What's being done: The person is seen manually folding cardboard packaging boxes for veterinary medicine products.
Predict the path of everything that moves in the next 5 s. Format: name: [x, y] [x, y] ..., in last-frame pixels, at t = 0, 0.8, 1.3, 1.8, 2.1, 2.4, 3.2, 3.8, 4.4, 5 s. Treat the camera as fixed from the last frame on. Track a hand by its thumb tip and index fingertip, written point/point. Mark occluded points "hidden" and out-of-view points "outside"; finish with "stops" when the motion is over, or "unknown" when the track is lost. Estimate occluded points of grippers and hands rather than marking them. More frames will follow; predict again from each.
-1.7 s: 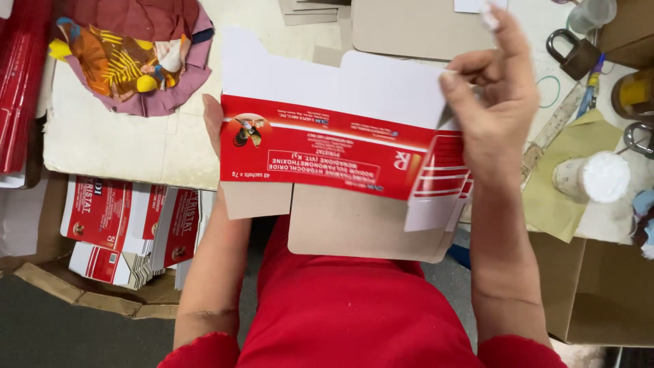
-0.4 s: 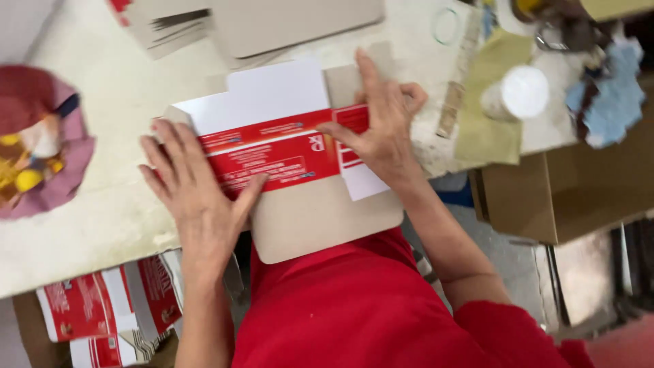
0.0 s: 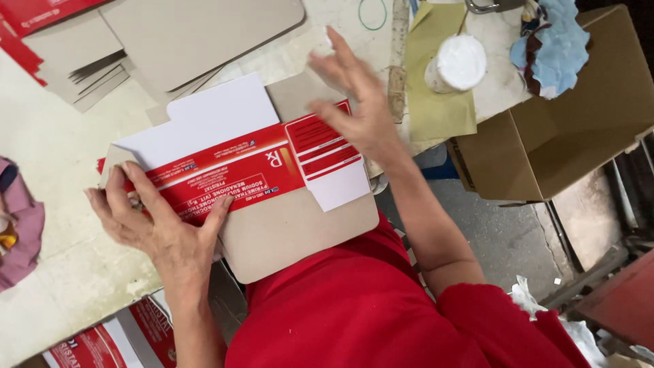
red and white medicine carton: [261, 174] [253, 181] [244, 189] [236, 193] [230, 193] [221, 204] [230, 229] [255, 230] [264, 218] [241, 198]
left hand: [237, 204]/[133, 171] [233, 210]/[135, 181] [230, 209]/[134, 188] [225, 201]/[146, 199] [224, 207]/[134, 205] [203, 205]/[155, 164] [217, 234]/[187, 232] [254, 225]/[241, 218] [257, 193]/[244, 193] [197, 170]/[186, 131]
right hand: [319, 110]/[338, 38] [343, 91]/[322, 62] [344, 92]/[326, 90] [172, 168]/[115, 173] [233, 141]/[192, 131] [285, 125]/[298, 75] [284, 208]/[237, 117] [241, 154]/[119, 100] [292, 109]/[232, 19] [267, 112]/[241, 71]

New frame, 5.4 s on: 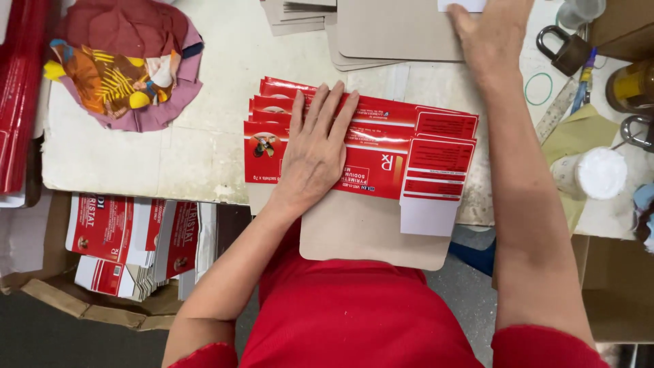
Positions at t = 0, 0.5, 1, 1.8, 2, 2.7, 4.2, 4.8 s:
red and white medicine carton: [360, 174] [354, 168] [244, 150] stops
red and white medicine carton: [409, 22] [406, 9] [347, 117] [374, 166] [364, 166] [345, 157] [362, 161] [365, 167]
left hand: [338, 136]/[350, 92] [335, 128]/[356, 93] [199, 98]/[241, 78] [282, 138]/[301, 120] [286, 143]/[305, 122] [291, 131]/[269, 86] [335, 168]/[284, 108] [338, 164]/[290, 134]
right hand: [460, 21]/outside outside [500, 126]/[572, 64] [515, 99]/[577, 57] [476, 121]/[524, 86] [385, 152]/[452, 93] [497, 137]/[480, 122] [332, 125]/[297, 100]

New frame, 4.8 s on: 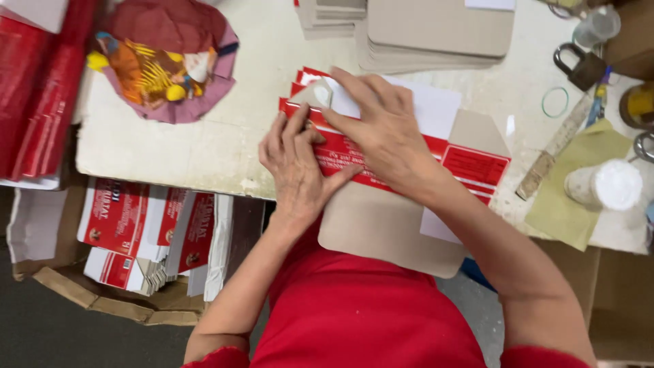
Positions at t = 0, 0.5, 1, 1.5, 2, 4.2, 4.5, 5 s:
red and white medicine carton: [393, 169] [398, 165] [399, 183] [423, 194] [419, 190] [384, 163] [389, 235] [389, 235]
red and white medicine carton: [439, 22] [439, 22] [439, 22] [439, 22] [439, 22] hidden [404, 104] [364, 161]
left hand: [359, 166]/[315, 133] [376, 114]/[430, 53] [413, 154]/[408, 133] [424, 203]/[423, 196] [427, 193]/[422, 188] [374, 138]/[385, 99] [254, 98]/[256, 71] [227, 111]/[257, 93]
right hand: [358, 126]/[326, 100] [467, 135]/[546, 102] [439, 188]/[491, 108] [427, 137]/[428, 26] [426, 136]/[399, 55] unknown

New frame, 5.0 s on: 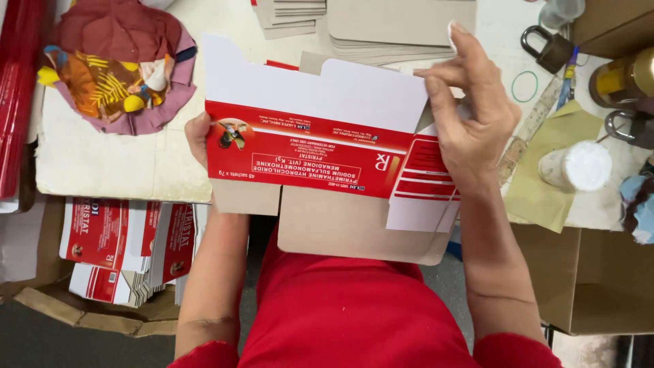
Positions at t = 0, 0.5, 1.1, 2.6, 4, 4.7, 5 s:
red and white medicine carton: [332, 158] [363, 167] [345, 156] [365, 157] [354, 164] [385, 193] [397, 200]
left hand: [203, 118]/[232, 99] [271, 138]/[289, 106] [268, 122]/[245, 59] [338, 176]/[284, 117] [334, 156]/[352, 102] [393, 183]/[387, 167] [395, 188]/[397, 182]
right hand: [432, 84]/[460, 39] [495, 117]/[533, 88] [395, 153]/[459, 95] [488, 133]/[480, 106] [440, 129]/[491, 90] [427, 191]/[449, 109] [416, 137]/[408, 44]

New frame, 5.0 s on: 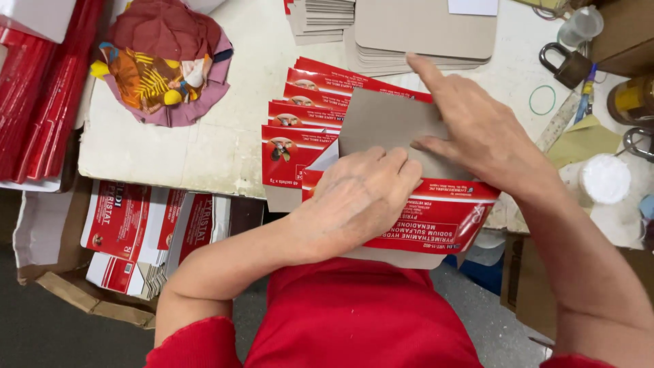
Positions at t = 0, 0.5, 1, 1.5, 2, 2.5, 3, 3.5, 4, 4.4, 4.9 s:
red and white medicine carton: [399, 194] [398, 208] [363, 193] [364, 183] [365, 183] [376, 185] [374, 186] [371, 183] [376, 184] [374, 181] [360, 182]
multicolored round cloth pad: [166, 61] [166, 61] [166, 61] [166, 61] [166, 61] [166, 61] [166, 61] [166, 61] [166, 61] [166, 61] [171, 85]
left hand: [400, 190]/[402, 184] [404, 190]/[410, 176] [359, 160]/[359, 155] [364, 181]/[368, 123] [360, 190]/[367, 148] [369, 190]/[373, 146] [366, 189]/[365, 143] [364, 189]/[366, 145] [366, 187]/[370, 140] [366, 183]/[371, 119] [202, 77]/[184, 57]
right hand: [422, 145]/[416, 59] [434, 171]/[420, 106] [481, 127]/[506, 88] [417, 119]/[451, 82] [448, 191]/[502, 154] [499, 190]/[582, 181] outside outside/[648, 204] unknown

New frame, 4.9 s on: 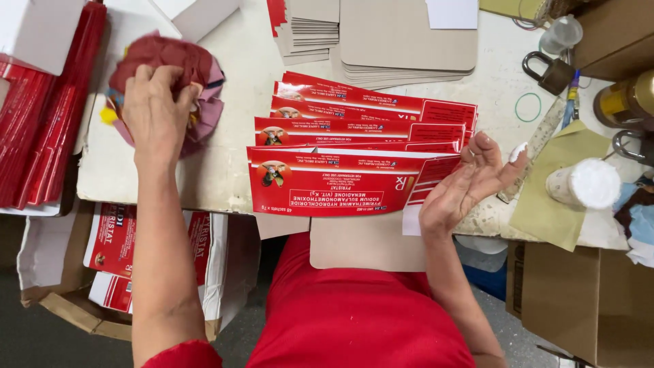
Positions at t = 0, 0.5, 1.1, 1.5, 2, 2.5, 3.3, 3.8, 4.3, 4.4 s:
multicolored round cloth pad: [166, 97] [237, 94] [390, 140] [387, 142] [368, 143] [174, 80] [196, 104] stops
left hand: [196, 88]/[178, 70] [241, 80]/[236, 37] [435, 163]/[432, 149] [441, 160]/[428, 153] [418, 166]/[421, 154] [247, 89]/[218, 37] [365, 195]/[373, 93] [374, 193]/[369, 96] stops
right hand: [472, 166]/[522, 156] [476, 175]/[525, 155] [473, 180]/[515, 151] [463, 177]/[505, 145] [455, 172]/[499, 141] [457, 175]/[498, 143] [433, 158]/[483, 130] [436, 164]/[482, 136] [441, 163]/[487, 136] [441, 162]/[487, 136]

